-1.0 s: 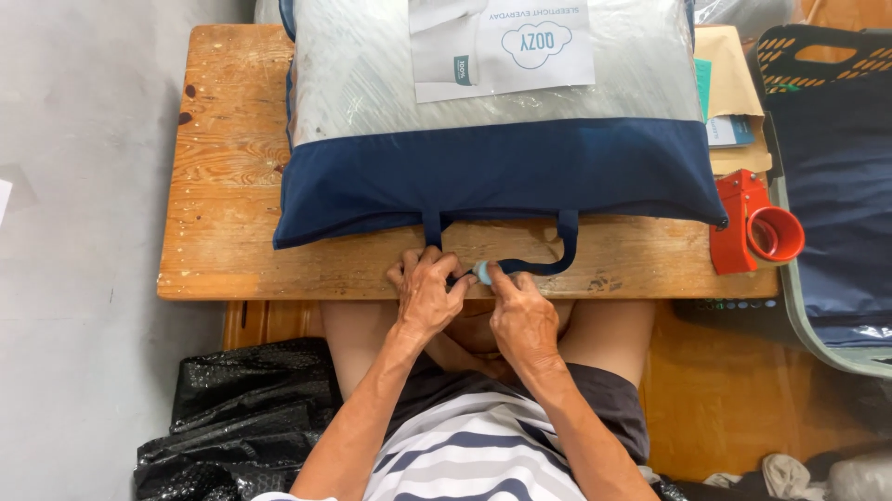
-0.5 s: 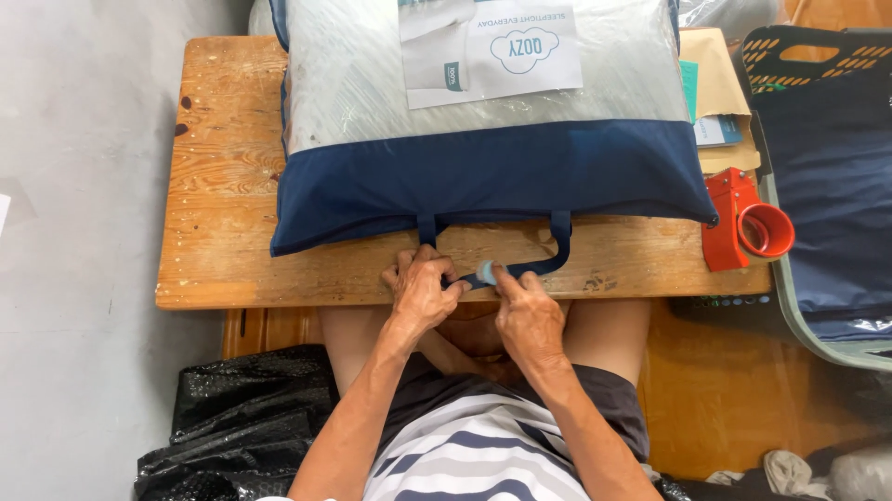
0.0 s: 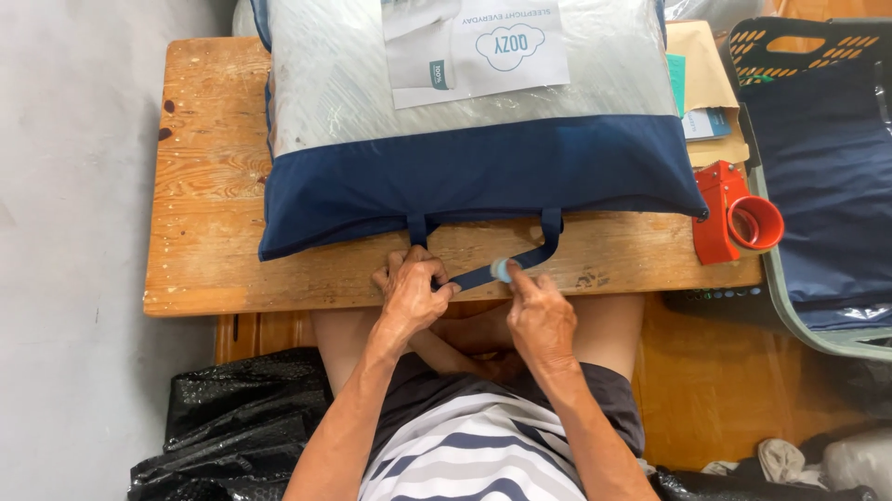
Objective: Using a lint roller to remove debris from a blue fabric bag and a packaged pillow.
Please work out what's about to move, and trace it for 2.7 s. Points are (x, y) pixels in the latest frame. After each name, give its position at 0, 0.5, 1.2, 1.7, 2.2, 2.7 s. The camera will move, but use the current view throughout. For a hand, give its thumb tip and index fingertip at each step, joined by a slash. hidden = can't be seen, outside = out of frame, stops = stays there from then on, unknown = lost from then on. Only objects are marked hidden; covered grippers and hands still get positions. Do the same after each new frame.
small light blue lint roller: (502, 270) (500, 271) (472, 277) (492, 253) (529, 201) (535, 204)
left hand: (454, 290)/(444, 290) (482, 282)/(473, 278) (459, 297)/(453, 299) (458, 298)/(452, 303) (454, 300)/(452, 304) (455, 300)/(447, 309)
right hand: (518, 287)/(508, 271) (515, 286)/(504, 269) (486, 290)/(471, 277) (506, 266)/(494, 254) (547, 221)/(530, 200) (547, 221)/(536, 203)

